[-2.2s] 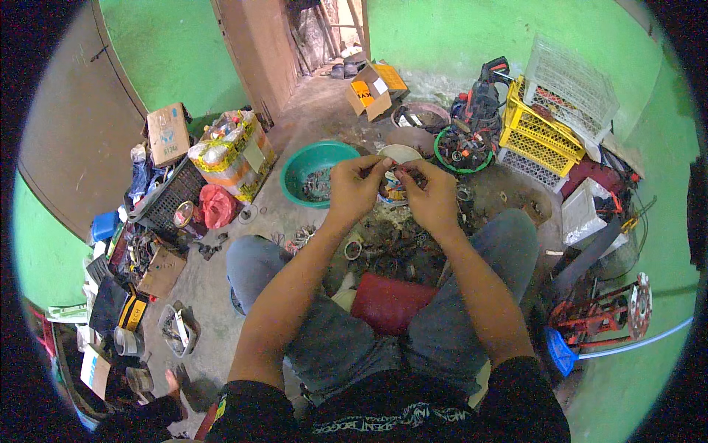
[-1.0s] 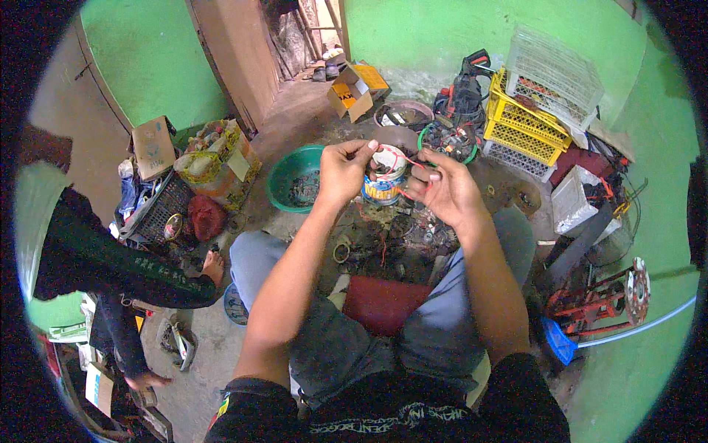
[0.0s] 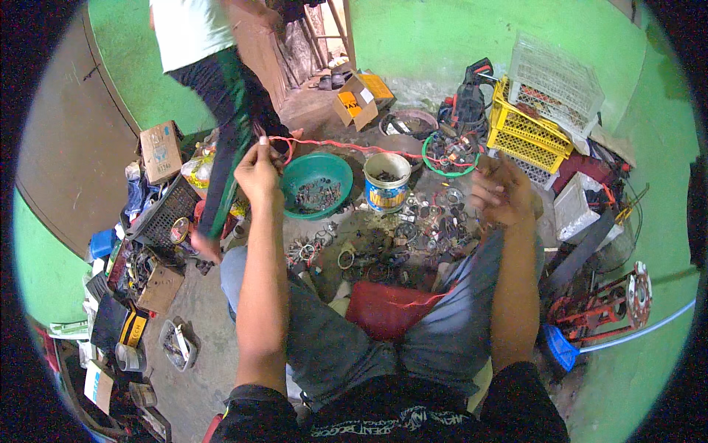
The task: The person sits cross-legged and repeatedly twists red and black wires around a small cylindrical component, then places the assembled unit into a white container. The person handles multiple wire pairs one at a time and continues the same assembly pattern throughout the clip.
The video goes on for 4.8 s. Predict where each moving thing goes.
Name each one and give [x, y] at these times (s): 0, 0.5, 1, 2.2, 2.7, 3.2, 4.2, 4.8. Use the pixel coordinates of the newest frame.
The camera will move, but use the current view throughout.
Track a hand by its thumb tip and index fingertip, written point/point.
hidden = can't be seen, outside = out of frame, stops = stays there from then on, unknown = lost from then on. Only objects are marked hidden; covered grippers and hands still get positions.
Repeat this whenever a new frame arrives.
red wire coil: [332, 145] [330, 163] [375, 192] [373, 195] [381, 200] [385, 203] [381, 193] [380, 182]
left hand: [265, 136]/[275, 142] [300, 151]/[307, 159] [367, 178]/[370, 183] [372, 180]/[369, 188] [381, 185]/[376, 194] [373, 184]/[371, 195] [376, 176]/[373, 187] [373, 169]/[370, 179]
right hand: [503, 154]/[479, 163] [461, 170]/[461, 165] [392, 194]/[390, 188] [379, 199]/[378, 195] [393, 195]/[387, 196] [391, 197]/[391, 188] [389, 194]/[385, 188] [388, 187]/[388, 180]

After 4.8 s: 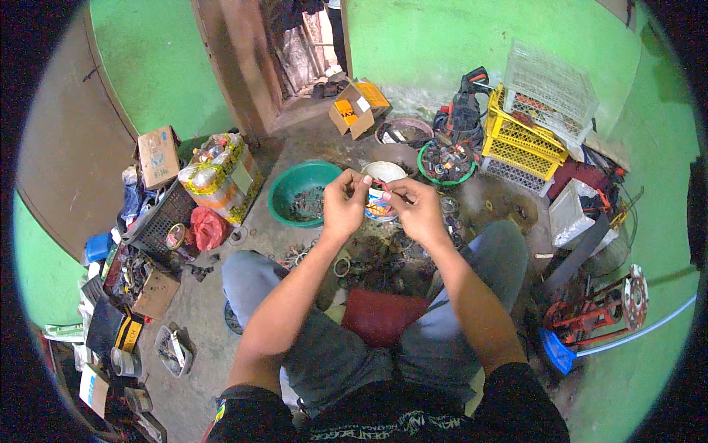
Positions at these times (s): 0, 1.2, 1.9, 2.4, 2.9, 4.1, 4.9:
red wire coil: [377, 190] [340, 179] [333, 151] [331, 158] [355, 171] [372, 168] [374, 173]
left hand: [370, 178]/[367, 188] [285, 149]/[294, 156] [287, 147]/[295, 155] [301, 152]/[309, 160] [337, 155]/[347, 165] [362, 159]/[363, 161] [365, 158]/[370, 169]
right hand: [385, 196]/[385, 189] [459, 177]/[433, 183] [444, 120]/[443, 130] [454, 149]/[458, 148] [365, 174]/[363, 172] [380, 160]/[381, 155] [377, 175]/[376, 172]

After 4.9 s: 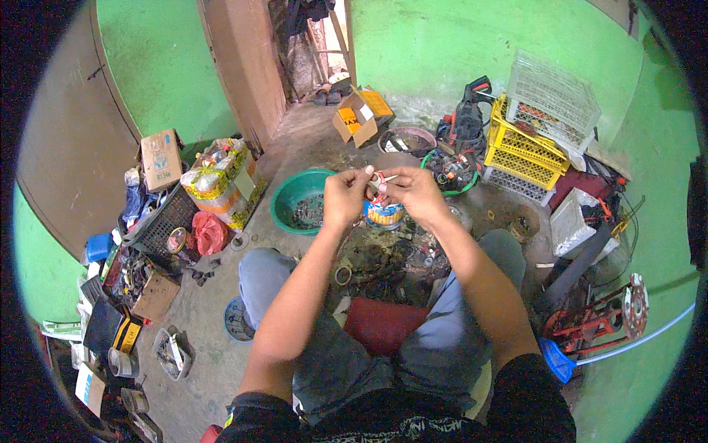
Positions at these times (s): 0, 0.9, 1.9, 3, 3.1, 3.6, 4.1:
red wire coil: [377, 183] [373, 182] [344, 167] [370, 198] stops
left hand: [369, 167]/[373, 178] [365, 163]/[369, 175] [296, 149]/[301, 159] [361, 181]/[363, 182] [363, 184]/[361, 185] [372, 185]/[369, 192] [363, 175]/[362, 178]
right hand: [381, 185]/[379, 182] [382, 182]/[381, 177] [469, 162]/[457, 169] [382, 189]/[380, 183] [385, 188]/[383, 184] [394, 183]/[396, 177] [380, 186]/[376, 192]

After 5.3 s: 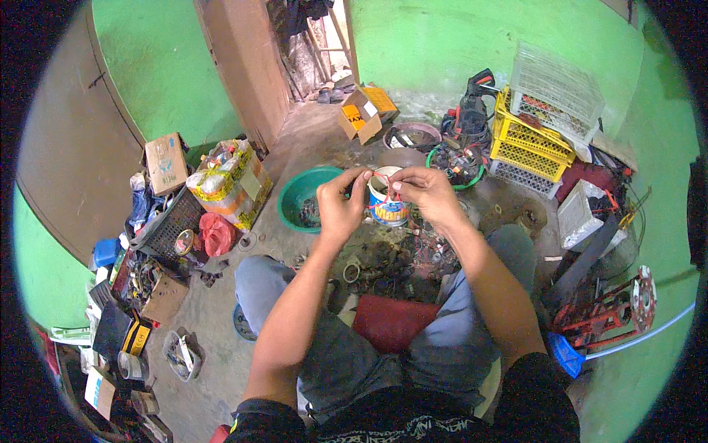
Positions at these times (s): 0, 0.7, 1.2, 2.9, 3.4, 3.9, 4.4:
red wire coil: [382, 187] [383, 192] [384, 187] [333, 167] [374, 199] [381, 207] [379, 205]
left hand: [365, 175]/[365, 172] [372, 181]/[371, 174] [374, 179]/[372, 173] [299, 166]/[300, 171] [359, 188]/[364, 190] [375, 203]/[375, 203] [372, 198]/[372, 204]
right hand: [393, 186]/[390, 182] [396, 184]/[390, 180] [390, 186]/[393, 175] [467, 156]/[462, 157] [390, 196]/[387, 189] stops

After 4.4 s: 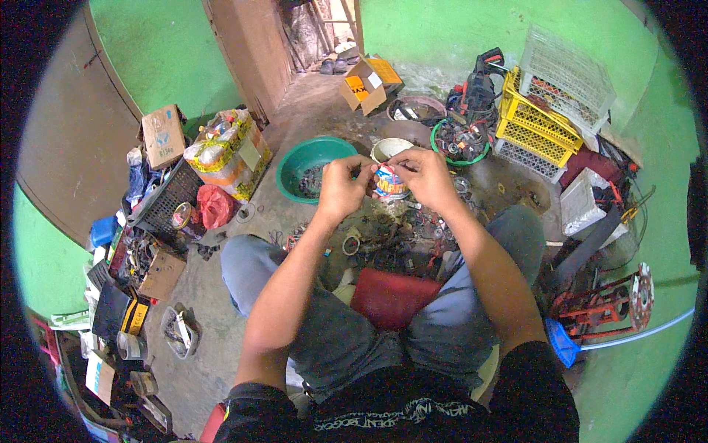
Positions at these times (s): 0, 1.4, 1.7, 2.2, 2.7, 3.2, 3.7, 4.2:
red wire coil: [383, 175] [386, 177] [389, 176] [393, 176] [389, 164] [394, 164] [399, 168] [366, 151]
left hand: [376, 168]/[376, 174] [374, 159]/[377, 157] [376, 161]/[379, 157] [379, 158]/[381, 155] [377, 157]/[376, 153] [387, 163]/[387, 166] [389, 158]/[387, 162] [333, 135]/[334, 139]
right hand: [395, 166]/[396, 161] [395, 166]/[383, 163] [389, 172]/[380, 164] [396, 168]/[383, 162] [394, 166]/[399, 157] [395, 166]/[394, 161] [412, 148]/[401, 150] [455, 136]/[449, 135]

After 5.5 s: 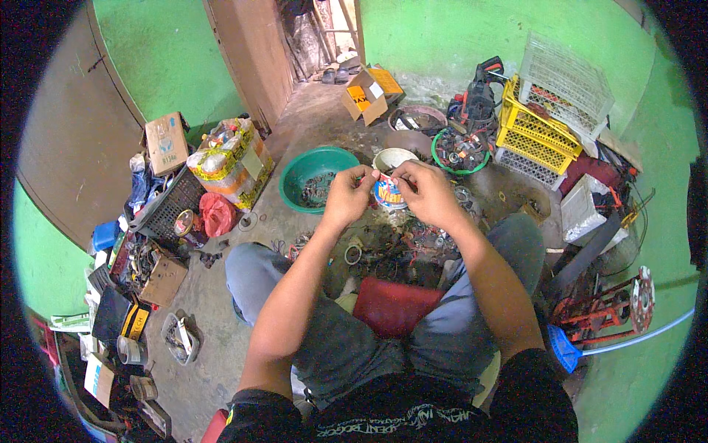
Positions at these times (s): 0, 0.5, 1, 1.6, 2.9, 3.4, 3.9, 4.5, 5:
red wire coil: [383, 182] [389, 177] [384, 184] [391, 182] [397, 166] [402, 168] [373, 168] [331, 159] [369, 202]
left hand: [378, 170]/[378, 180] [380, 170]/[384, 180] [374, 166]/[374, 170] [382, 166]/[382, 172] [387, 154]/[387, 165] [391, 150]/[398, 163] [351, 143]/[360, 157] [292, 153]/[303, 158] [357, 193]/[357, 199]
right hand: [399, 182]/[397, 179] [406, 169]/[405, 163] [389, 181]/[386, 181] [395, 179]/[389, 174] [404, 167]/[401, 152] [432, 151]/[422, 153] [465, 151]/[438, 171] [488, 146]/[462, 149] [466, 156]/[467, 155]

